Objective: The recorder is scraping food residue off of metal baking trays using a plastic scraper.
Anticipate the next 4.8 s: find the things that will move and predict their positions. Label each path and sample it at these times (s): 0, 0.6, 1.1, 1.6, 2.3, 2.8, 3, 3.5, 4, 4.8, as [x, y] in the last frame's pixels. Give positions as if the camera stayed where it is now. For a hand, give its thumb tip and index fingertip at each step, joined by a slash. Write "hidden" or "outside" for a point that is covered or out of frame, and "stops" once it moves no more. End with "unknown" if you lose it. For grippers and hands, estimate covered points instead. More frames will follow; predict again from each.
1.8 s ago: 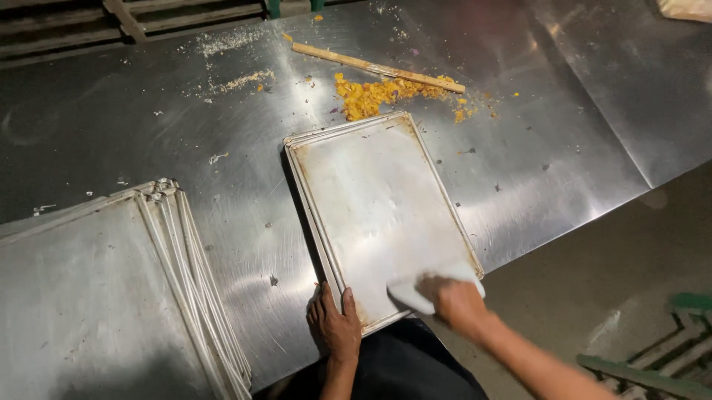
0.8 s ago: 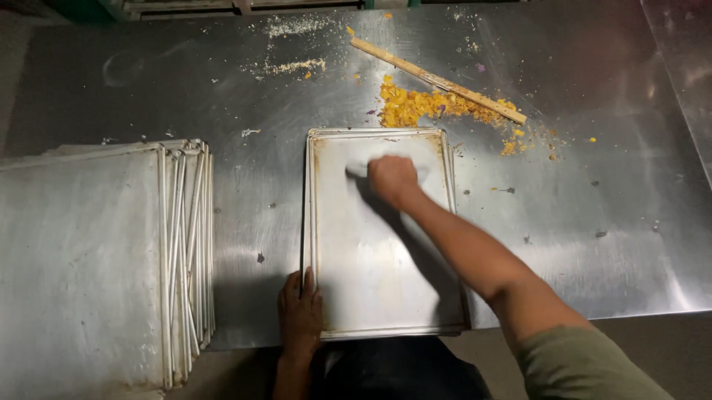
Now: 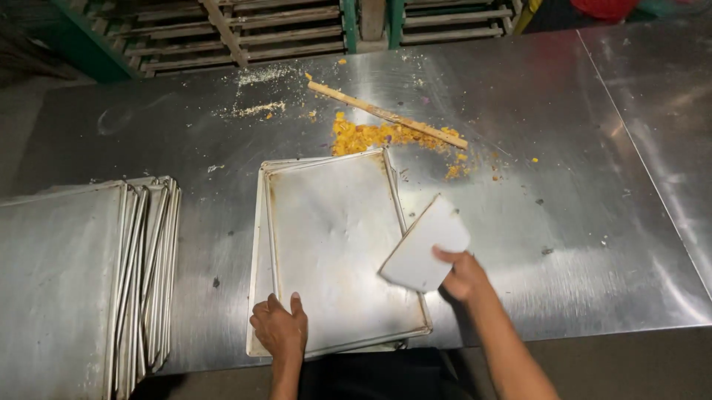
white plastic scraper: [425, 247] [274, 313] [65, 349] [197, 282] [307, 301] [293, 291] [292, 293] [297, 295] [291, 339] [312, 182]
metal baking tray: [343, 250] [204, 262] [35, 290] [25, 256] stops
left hand: [297, 297]/[275, 300] [110, 293]/[114, 314] outside [51, 320]/[56, 311] [235, 318]/[229, 307] [248, 329]/[241, 319] [248, 332]/[241, 321] [226, 321]/[217, 328] [242, 312]/[233, 297] [249, 304]/[243, 288]
right hand: [440, 244]/[435, 230] [276, 314]/[284, 279] [62, 350]/[97, 325] [189, 291]/[209, 267] [304, 312]/[319, 292] [303, 312]/[308, 302] [305, 315]/[309, 306] [312, 318]/[309, 305] [304, 361]/[295, 333] [325, 192]/[326, 191]

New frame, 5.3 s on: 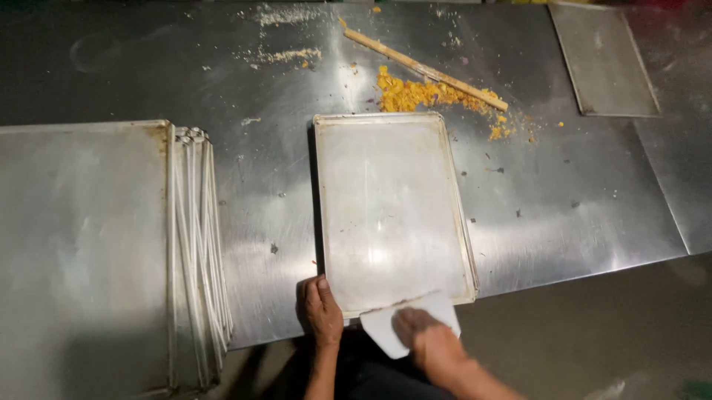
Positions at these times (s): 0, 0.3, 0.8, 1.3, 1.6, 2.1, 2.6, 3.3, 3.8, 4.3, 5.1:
white plastic scraper: [405, 320] [345, 172] [396, 315] [353, 172] [410, 244] [446, 127] [507, 282] [590, 216] [512, 237] [397, 292] [387, 178]
metal baking tray: [390, 211] [390, 211] [390, 211] [390, 211] [390, 211] [381, 232] [476, 186] [99, 268] [47, 278] [33, 280] [33, 280]
left hand: [323, 280]/[325, 277] [320, 283]/[325, 280] [322, 284]/[325, 280] [324, 283]/[320, 282] [314, 294]/[310, 296] [300, 301]/[296, 310] [440, 212]/[436, 219] outside outside [275, 268]/[261, 252] [296, 269]/[282, 252]
right hand: [421, 328]/[396, 306] [355, 181]/[354, 179] [396, 328]/[384, 306] [363, 188]/[365, 181] [421, 261]/[421, 253] [462, 135]/[454, 125] [520, 273]/[520, 254] [579, 224]/[590, 215] [509, 257]/[513, 249] [421, 323]/[400, 294] [406, 189]/[389, 179]

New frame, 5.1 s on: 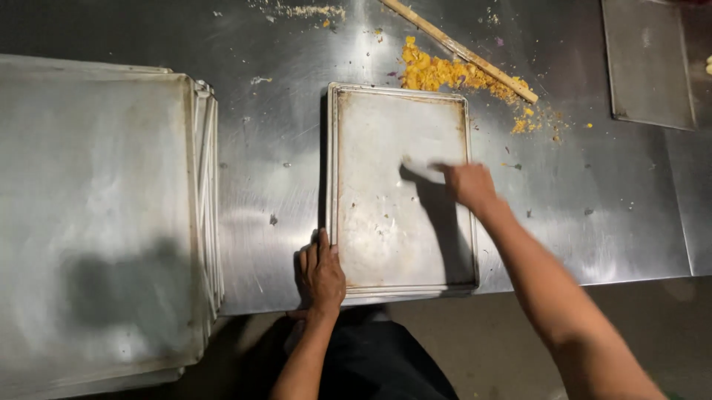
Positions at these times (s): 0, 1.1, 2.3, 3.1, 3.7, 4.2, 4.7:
white plastic scraper: [432, 170] [375, 253] [421, 167] [401, 285] [471, 104] [502, 213] [564, 111]
metal baking tray: [403, 191] [403, 191] [403, 191] [403, 191] [403, 191] [418, 208] [507, 215]
left hand: [335, 248]/[322, 230] [321, 249]/[321, 240] [331, 255]/[327, 249] [333, 257]/[330, 251] [352, 259]/[331, 248] [401, 241]/[383, 230] [544, 202]/[534, 199]
right hand: [449, 184]/[433, 171] [393, 254]/[375, 236] [441, 183]/[428, 166] [417, 302]/[403, 280] [468, 133]/[467, 120] [510, 219]/[503, 201] [556, 125]/[562, 106]

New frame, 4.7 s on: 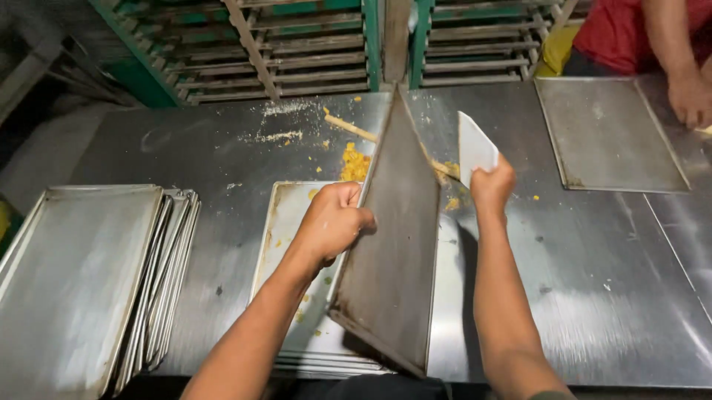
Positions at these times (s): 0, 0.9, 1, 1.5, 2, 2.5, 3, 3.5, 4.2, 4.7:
white plastic scraper: [475, 148] [353, 287] [326, 304] [331, 316] [312, 197] [311, 317] [322, 174] [325, 200] [326, 210] [316, 252]
metal baking tray: [392, 239] [66, 265] [70, 267] [72, 251] stops
left hand: [372, 216]/[353, 214] outside outside [240, 268]/[237, 257] [271, 272]/[269, 264] [257, 267]/[268, 264] [270, 269]/[268, 264] [266, 268]/[265, 263] [263, 272]/[264, 269] [257, 275]/[257, 269]
right hand: [471, 161]/[473, 144] [390, 311]/[371, 279] [360, 320]/[339, 292] [337, 338]/[325, 312] [324, 202]/[324, 200] [316, 318]/[297, 299] [335, 183]/[341, 185] [343, 204]/[330, 195] [340, 212]/[338, 207] [323, 257]/[328, 253]

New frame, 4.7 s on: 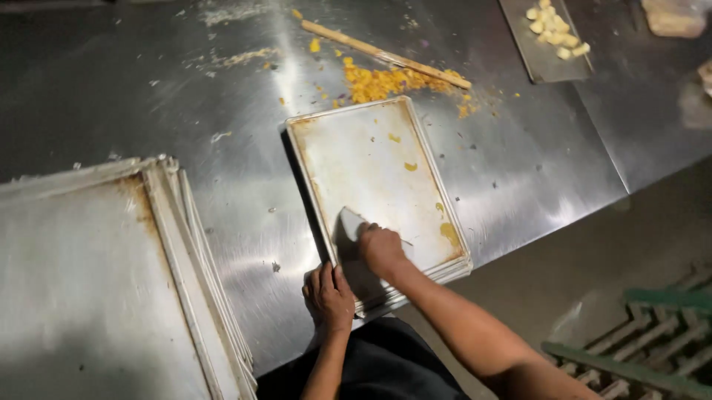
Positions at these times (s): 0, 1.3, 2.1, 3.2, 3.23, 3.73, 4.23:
white plastic scraper: [356, 226] [392, 222] [413, 180] [413, 230] [420, 249] [326, 154] [418, 122]
metal baking tray: [376, 194] [376, 194] [376, 194] [376, 194] [376, 194] [376, 194] [378, 225]
left hand: [338, 269]/[329, 262] [334, 263]/[326, 260] [342, 282]/[334, 276] [342, 278]/[334, 271] [343, 279]/[334, 271] [339, 283]/[332, 286] [343, 294]/[324, 313]
right hand: [368, 228]/[370, 224] [412, 217]/[415, 217] [390, 208]/[391, 208] [438, 240]/[409, 220] [446, 261]/[417, 238] [342, 163]/[342, 162] [432, 131]/[427, 118]

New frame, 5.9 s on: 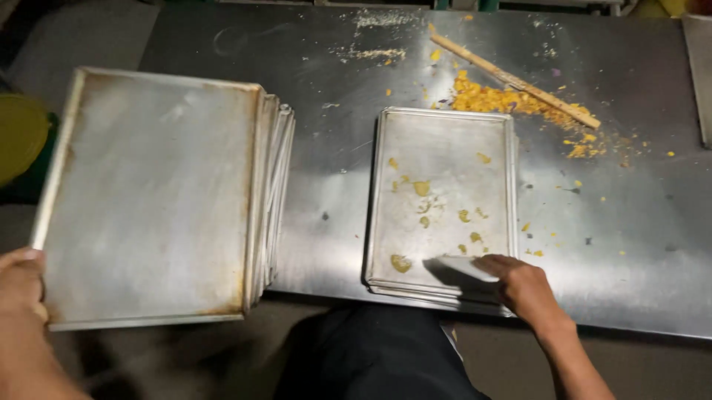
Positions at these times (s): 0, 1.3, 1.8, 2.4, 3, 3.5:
white plastic scraper: [465, 267] [441, 111] [457, 278] [423, 190] [418, 102] [450, 263]
metal baking tray: [154, 198] [186, 210] stops
left hand: [28, 258]/[30, 258] [381, 238]/[367, 219] [372, 233]/[367, 221] [367, 237]/[365, 227] [374, 234]/[365, 224] [367, 233]/[360, 225]
right hand: [504, 283]/[480, 259] [460, 121]/[456, 115] [470, 289]/[442, 266] [440, 202]/[431, 186] [430, 115]/[429, 113] [462, 275]/[449, 248]

